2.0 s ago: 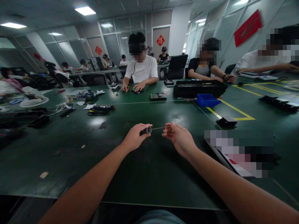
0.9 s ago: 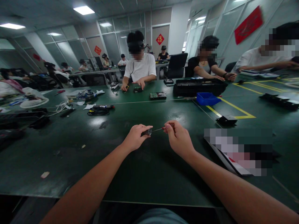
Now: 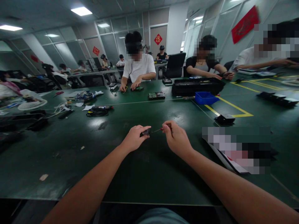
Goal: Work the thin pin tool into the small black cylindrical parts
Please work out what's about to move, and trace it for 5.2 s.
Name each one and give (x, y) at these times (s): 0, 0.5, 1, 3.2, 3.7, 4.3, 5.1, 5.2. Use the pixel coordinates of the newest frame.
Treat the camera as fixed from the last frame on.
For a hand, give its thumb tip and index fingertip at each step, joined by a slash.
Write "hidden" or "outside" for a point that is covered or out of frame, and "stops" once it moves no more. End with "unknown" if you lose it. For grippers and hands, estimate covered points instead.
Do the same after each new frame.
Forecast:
thin pin tool with red handle: (162, 129) (163, 127) (164, 123) (159, 128) stops
small black cylindrical part: (145, 133) (144, 130) (136, 124) hidden hidden hidden hidden hidden
small black cylindrical part: hidden hidden hidden hidden hidden (43, 133) (129, 121) (137, 124)
left hand: (148, 136)/(151, 127) (148, 133)/(149, 126) (141, 123)/(142, 122) unknown
right hand: (164, 125)/(162, 127) (167, 123)/(165, 125) (168, 123)/(166, 121) (164, 126)/(161, 125) stops

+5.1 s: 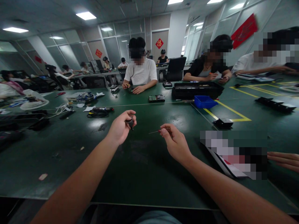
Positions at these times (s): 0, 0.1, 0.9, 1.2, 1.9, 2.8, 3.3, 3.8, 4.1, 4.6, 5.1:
thin pin tool with red handle: (159, 131) (159, 131) (158, 137) (160, 130) (158, 132) (158, 132) (158, 132) (158, 132) (158, 133) (161, 129) (161, 130)
small black cylindrical part: (129, 123) (137, 126) (146, 134) stops
left hand: (131, 120)/(133, 114) (138, 125)/(141, 120) (147, 137)/(151, 131) stops
right hand: (162, 129)/(160, 129) (163, 129)/(160, 128) (160, 130)/(160, 134) (165, 127)/(163, 126) (160, 128)/(167, 137) (159, 132)/(159, 130) (158, 134)/(157, 131) (161, 130)/(157, 129) (161, 130)/(157, 133) (168, 123)/(164, 126) (167, 124)/(164, 126)

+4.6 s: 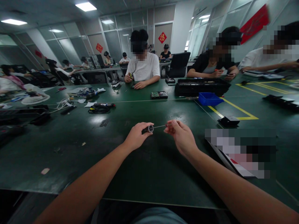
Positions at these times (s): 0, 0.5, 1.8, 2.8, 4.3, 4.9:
thin pin tool with red handle: (164, 126) (165, 127) (164, 128) (164, 129) (161, 132) (159, 135)
small black cylindrical part: (149, 129) (148, 130) (142, 127) (125, 120) hidden hidden
left hand: (151, 133)/(154, 125) (150, 133)/(154, 126) (149, 128)/(147, 124) (128, 112)/(128, 114) unknown
right hand: (172, 119)/(168, 123) (171, 121)/(168, 123) (167, 125)/(165, 126) (166, 125)/(164, 127) (163, 128)/(161, 130) (161, 131)/(159, 133)

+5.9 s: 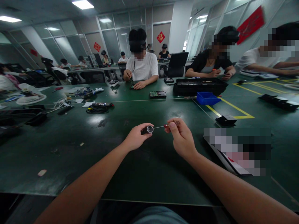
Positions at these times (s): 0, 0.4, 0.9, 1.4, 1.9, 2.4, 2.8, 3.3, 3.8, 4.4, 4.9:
left hand: (151, 135)/(154, 126) (151, 135)/(154, 126) (152, 136)/(154, 128) (151, 135)/(154, 127) (152, 134)/(154, 125) (151, 134)/(154, 126) (151, 137)/(154, 128) (151, 137)/(154, 128) (151, 134)/(152, 126) (151, 131)/(149, 130) (153, 137)/(151, 136)
right hand: (170, 123)/(167, 123) (164, 124)/(167, 130) (165, 126)/(163, 128) (167, 125)/(163, 129) (172, 118)/(168, 122) (171, 120)/(168, 123) (166, 124)/(164, 126) stops

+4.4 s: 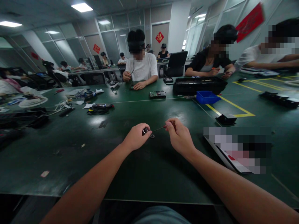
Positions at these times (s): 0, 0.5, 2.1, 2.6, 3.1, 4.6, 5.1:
left hand: (151, 131)/(150, 130) (154, 136)/(151, 136) unknown

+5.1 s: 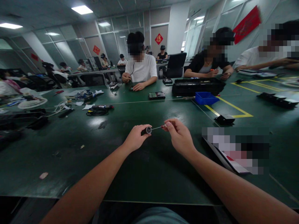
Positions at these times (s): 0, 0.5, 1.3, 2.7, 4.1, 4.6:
small black cylindrical part: (147, 131) (146, 131) (145, 130) (146, 132) (141, 126) (146, 135)
left hand: (150, 134)/(152, 127) (150, 134)/(152, 127) (149, 134)/(150, 126) (149, 135)/(152, 128) (145, 128)/(144, 121) (150, 136)/(150, 132)

